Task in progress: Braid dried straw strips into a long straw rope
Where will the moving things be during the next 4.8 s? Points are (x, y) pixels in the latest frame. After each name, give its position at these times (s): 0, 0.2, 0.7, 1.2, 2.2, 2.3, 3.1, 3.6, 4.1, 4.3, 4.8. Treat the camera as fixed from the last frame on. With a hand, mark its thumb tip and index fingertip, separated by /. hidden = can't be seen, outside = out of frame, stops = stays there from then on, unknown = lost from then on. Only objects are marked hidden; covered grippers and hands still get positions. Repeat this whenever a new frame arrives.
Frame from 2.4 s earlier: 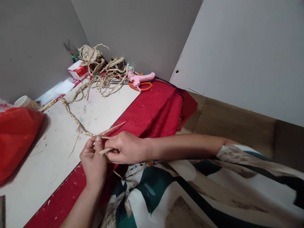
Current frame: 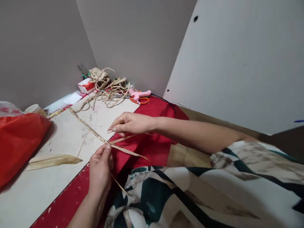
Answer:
braided straw rope: (88, 127) (91, 126) (92, 124) (92, 124) stops
left hand: (112, 144)/(112, 148) (113, 144)/(114, 147) (114, 144)/(115, 146) (114, 144)/(116, 146) (115, 145)/(114, 145) (116, 145)/(116, 145) (115, 143)/(113, 141) (113, 143)/(112, 142) (112, 145)/(108, 143) (111, 147)/(109, 145) (120, 155)/(112, 147)
right hand: (112, 131)/(111, 135) (116, 136)/(114, 136) (116, 140)/(112, 143) (116, 141)/(114, 143) (120, 143)/(125, 149) (119, 146)/(123, 152) (114, 154)/(112, 149) (113, 139)/(115, 142) (105, 145)/(118, 151) (106, 147)/(114, 153) (106, 154)/(117, 155)

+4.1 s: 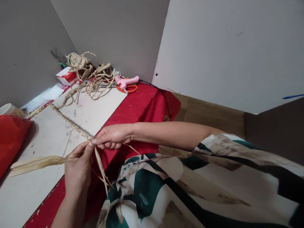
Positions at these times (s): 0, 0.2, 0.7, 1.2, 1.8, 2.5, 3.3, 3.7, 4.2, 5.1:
braided straw rope: (71, 124) (72, 123) (73, 124) (73, 125) (73, 124) (75, 123) (63, 126) (56, 127) (47, 115) (10, 100)
left hand: (96, 142)/(93, 140) (95, 145)/(94, 142) (104, 152)/(98, 144) (94, 149)/(95, 151) (98, 149)/(98, 158) (102, 149)/(101, 154) (91, 157)/(93, 158) (66, 142)/(70, 144) (64, 136)/(67, 138) unknown
right hand: (88, 144)/(103, 148) (89, 145)/(99, 151) (90, 153)/(101, 152) (94, 152)/(96, 156) (100, 149)/(101, 156) (110, 169)/(116, 170) (70, 130)/(75, 133) (43, 116)/(45, 116) (27, 83)/(28, 78) (51, 57)/(48, 57)

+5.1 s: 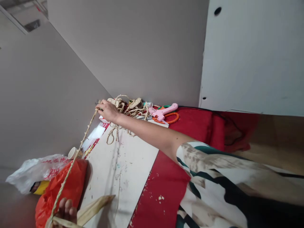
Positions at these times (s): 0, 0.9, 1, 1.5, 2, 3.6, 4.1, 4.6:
braided straw rope: (78, 151) (105, 127) (104, 132) (100, 155) (88, 172) (82, 75) (117, 138) (115, 141)
right hand: (99, 111)/(97, 110) (109, 120)/(108, 117) (108, 129)/(105, 126) (107, 159)/(105, 154) (97, 181)/(102, 180) unknown

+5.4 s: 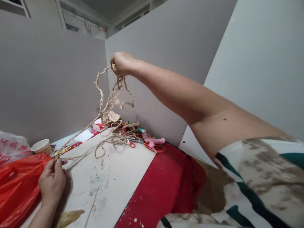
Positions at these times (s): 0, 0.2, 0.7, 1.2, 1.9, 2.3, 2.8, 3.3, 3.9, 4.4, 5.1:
braided straw rope: (108, 103) (110, 96) (113, 133) (74, 138) (78, 136) (77, 139) (79, 142) (79, 146) (85, 149) (93, 151) (94, 147)
left hand: (61, 161)/(65, 161) (61, 162)/(64, 163) (67, 159)/(69, 160) (65, 150)/(66, 157) (80, 153)/(83, 158) (71, 159)/(75, 155) (76, 164)/(80, 162) (77, 166)/(83, 164) (79, 165)/(86, 163) (85, 166)/(91, 165) (88, 167)/(92, 168)

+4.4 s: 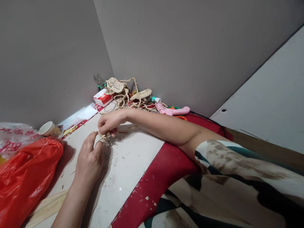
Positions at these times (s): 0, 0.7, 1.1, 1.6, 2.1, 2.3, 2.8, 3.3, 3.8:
braided straw rope: (104, 136) (105, 133) (101, 125) (86, 128) (87, 129) (86, 129) (86, 129) (89, 130) (89, 129)
left hand: (99, 148)/(104, 146) (103, 149)/(106, 149) (103, 143)/(106, 145) (87, 139)/(88, 138) (87, 141)/(89, 139) (87, 142)/(89, 140) (90, 141)/(90, 141) (95, 140)/(96, 142) (93, 143)/(92, 147)
right hand: (102, 134)/(105, 135) (98, 127)/(102, 127) (94, 113)/(99, 115) (81, 124)/(81, 125) (85, 126)/(88, 124) (89, 125)/(91, 125) (90, 140)/(93, 143) unknown

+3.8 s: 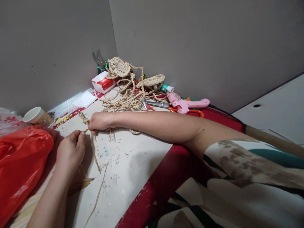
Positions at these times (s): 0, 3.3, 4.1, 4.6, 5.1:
wide dried husk leaf: (29, 206) (116, 163) (119, 160) (120, 169) (118, 155)
left hand: (89, 135)/(88, 140) (89, 126)/(91, 130) (92, 127)/(91, 131) (90, 128)/(92, 130) (90, 128)/(90, 130)
right hand: (92, 130)/(94, 133) (100, 158)/(100, 149) (92, 140)/(95, 140) (95, 143)/(97, 145) (94, 137)/(98, 138)

